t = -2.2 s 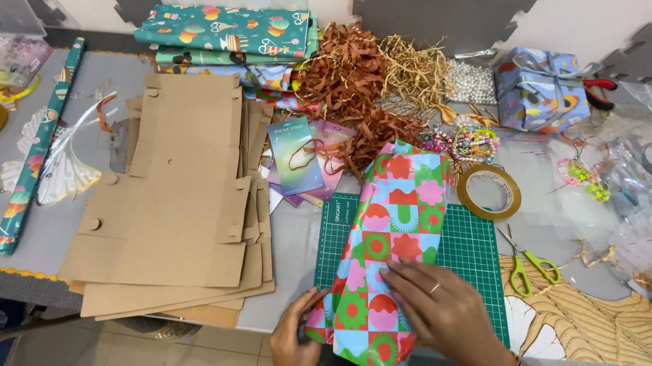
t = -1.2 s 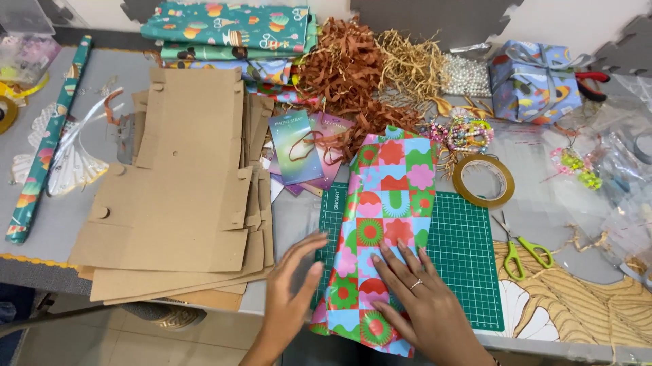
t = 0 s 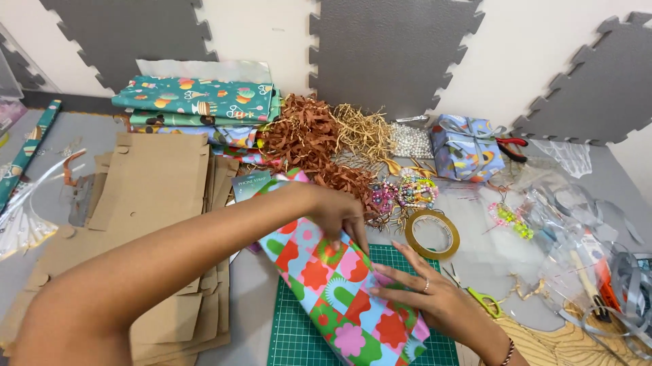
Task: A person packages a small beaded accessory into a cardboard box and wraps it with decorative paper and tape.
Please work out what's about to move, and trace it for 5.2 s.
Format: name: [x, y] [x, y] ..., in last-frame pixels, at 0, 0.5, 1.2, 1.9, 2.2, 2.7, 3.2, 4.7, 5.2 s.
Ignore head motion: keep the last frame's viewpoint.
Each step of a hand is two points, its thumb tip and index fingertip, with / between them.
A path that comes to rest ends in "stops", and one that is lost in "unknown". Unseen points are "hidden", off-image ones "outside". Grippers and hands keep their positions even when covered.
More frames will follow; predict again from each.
colorful floral wrapping paper: [338, 280] [341, 272] [330, 267] [336, 265] [337, 267] [341, 269] stops
left hand: [334, 251]/[367, 253] [337, 277]/[347, 268] [336, 325]/[299, 277] outside outside outside [351, 362]/[329, 343] outside/[391, 365] [318, 333]/[291, 301]
right hand: [407, 295]/[375, 290] [389, 309]/[365, 293] [368, 314]/[359, 293] [355, 309]/[336, 290] [352, 312]/[336, 291] [361, 312]/[339, 288] [363, 315]/[344, 286] [374, 319]/[342, 300] [371, 335]/[353, 324]

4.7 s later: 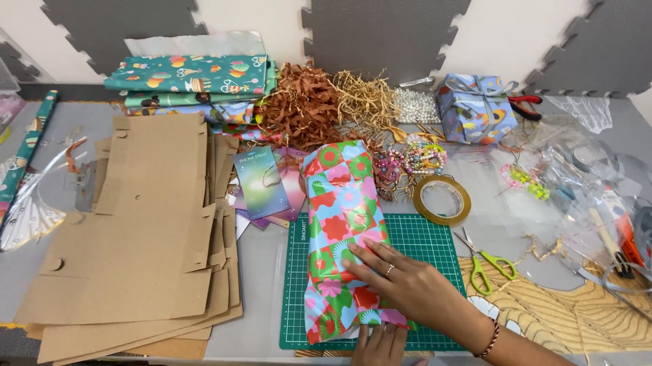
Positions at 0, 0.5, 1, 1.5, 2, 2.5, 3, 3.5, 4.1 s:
colorful floral wrapping paper: [346, 240] [347, 238] [346, 242] [344, 229] [342, 229] [352, 239] [353, 234] [330, 219] [330, 219]
roll of yellowish clear tape: [441, 200] [441, 200] [441, 200] [441, 200] [441, 200] [443, 200] [431, 214] [371, 277] [372, 274]
left hand: [422, 348]/[400, 331] [324, 301]/[295, 271] [326, 293]/[306, 253] [331, 294]/[304, 255] [308, 291]/[284, 256] [344, 245]/[348, 230] [354, 244]/[360, 235] [333, 279]/[346, 254] [327, 278]/[334, 264]
right hand: [380, 285]/[346, 267] [378, 300]/[359, 291] [372, 299]/[358, 277] [332, 290]/[312, 250] [329, 294]/[311, 250] [431, 227]/[428, 212] [453, 237]/[450, 224] [405, 297]/[391, 291] [410, 270]/[410, 234]

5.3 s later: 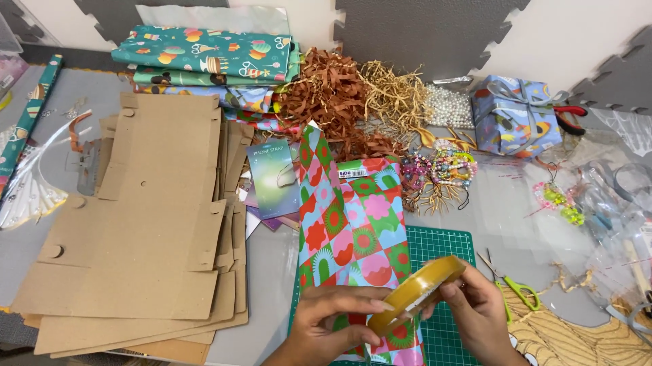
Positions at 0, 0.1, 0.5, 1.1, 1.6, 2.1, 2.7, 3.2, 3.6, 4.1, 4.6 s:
roll of yellowish clear tape: [417, 295] [416, 290] [414, 287] [436, 284] [414, 280] [411, 281] [447, 269] [460, 277] [462, 281] [449, 275] [455, 275]
left hand: [380, 337]/[380, 301] [364, 314]/[365, 280] [368, 288]/[368, 239] [398, 328]/[405, 294] [398, 337]/[397, 310] [380, 328]/[395, 311] [390, 301]/[419, 291] [400, 299]/[396, 308] [392, 297]/[396, 306] [386, 295]/[386, 306] [403, 295]/[399, 310]
right hand: [447, 288]/[429, 270] [459, 302]/[437, 275] [455, 333]/[418, 287] [466, 325]/[437, 288] [452, 280]/[403, 263] [437, 287]/[411, 294] [474, 333]/[461, 326] [463, 335]/[455, 332] [440, 314]/[451, 316] [449, 334]/[441, 327] [495, 322]/[445, 318]

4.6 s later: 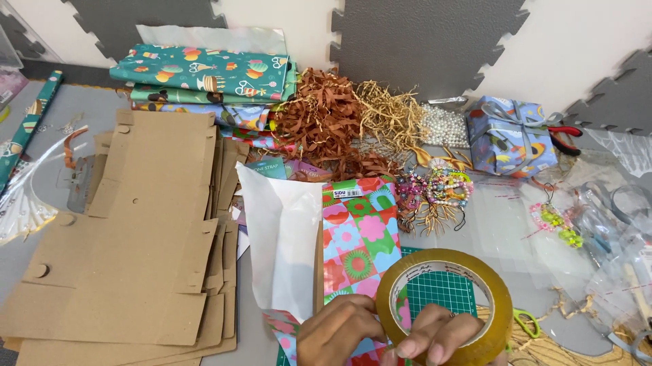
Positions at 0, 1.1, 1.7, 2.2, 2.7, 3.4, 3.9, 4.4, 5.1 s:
roll of yellowish clear tape: [444, 309] [453, 302] [432, 267] [405, 263] [385, 262] [358, 281] [358, 282] [391, 281] [443, 299]
green-handled scissors: [522, 321] [522, 321] [522, 321] [522, 321] [499, 323] [497, 325] [536, 320] [496, 332] [536, 319]
left hand: [389, 330]/[386, 345] outside/[404, 346] [424, 316]/[422, 322] [436, 287]/[410, 293] [412, 276]/[402, 274] [399, 284]/[386, 287] [405, 307]/[400, 301] [443, 316]/[427, 314] [519, 301]/[488, 304]
right hand: [487, 358]/[435, 352] outside/[468, 352] [519, 316]/[491, 298] [511, 327]/[512, 330] [516, 342]/[523, 329] [505, 345]/[513, 330] [528, 337]/[542, 315] [480, 365]/[532, 329] [533, 337]/[571, 324]

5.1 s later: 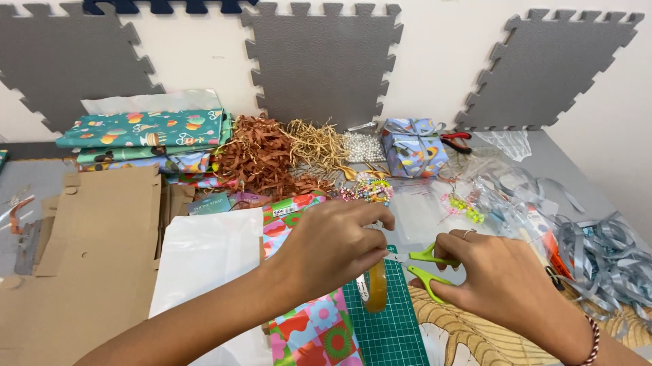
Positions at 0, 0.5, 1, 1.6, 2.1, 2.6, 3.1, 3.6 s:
colorful floral wrapping paper: [270, 285] [270, 285] [270, 285] [270, 285] [226, 304] [235, 296] [247, 291] [279, 298]
small brown cardboard box: [261, 298] [261, 298] [261, 298] [261, 298] [261, 298] [247, 284] [245, 280] hidden
roll of yellowish clear tape: [372, 280] [388, 257] [376, 235] stops
green-handled scissors: [420, 265] [445, 242] [430, 250] stops
flat cardboard box blank: [85, 277] [85, 277] [85, 277] [85, 277] [85, 277] [87, 286] [91, 293] [91, 293]
left hand: [386, 245]/[369, 253] [414, 206]/[412, 206] [346, 271]/[330, 283] outside/[240, 365] [153, 292]/[145, 322] [168, 295]/[158, 307] [190, 270]/[182, 281] [294, 254]/[277, 270]
right hand: [425, 283]/[449, 266] [448, 260]/[457, 235] [445, 244]/[450, 241] outside [293, 279]/[296, 281] [275, 268]/[273, 273] [277, 268]/[279, 276] [300, 247]/[298, 254]

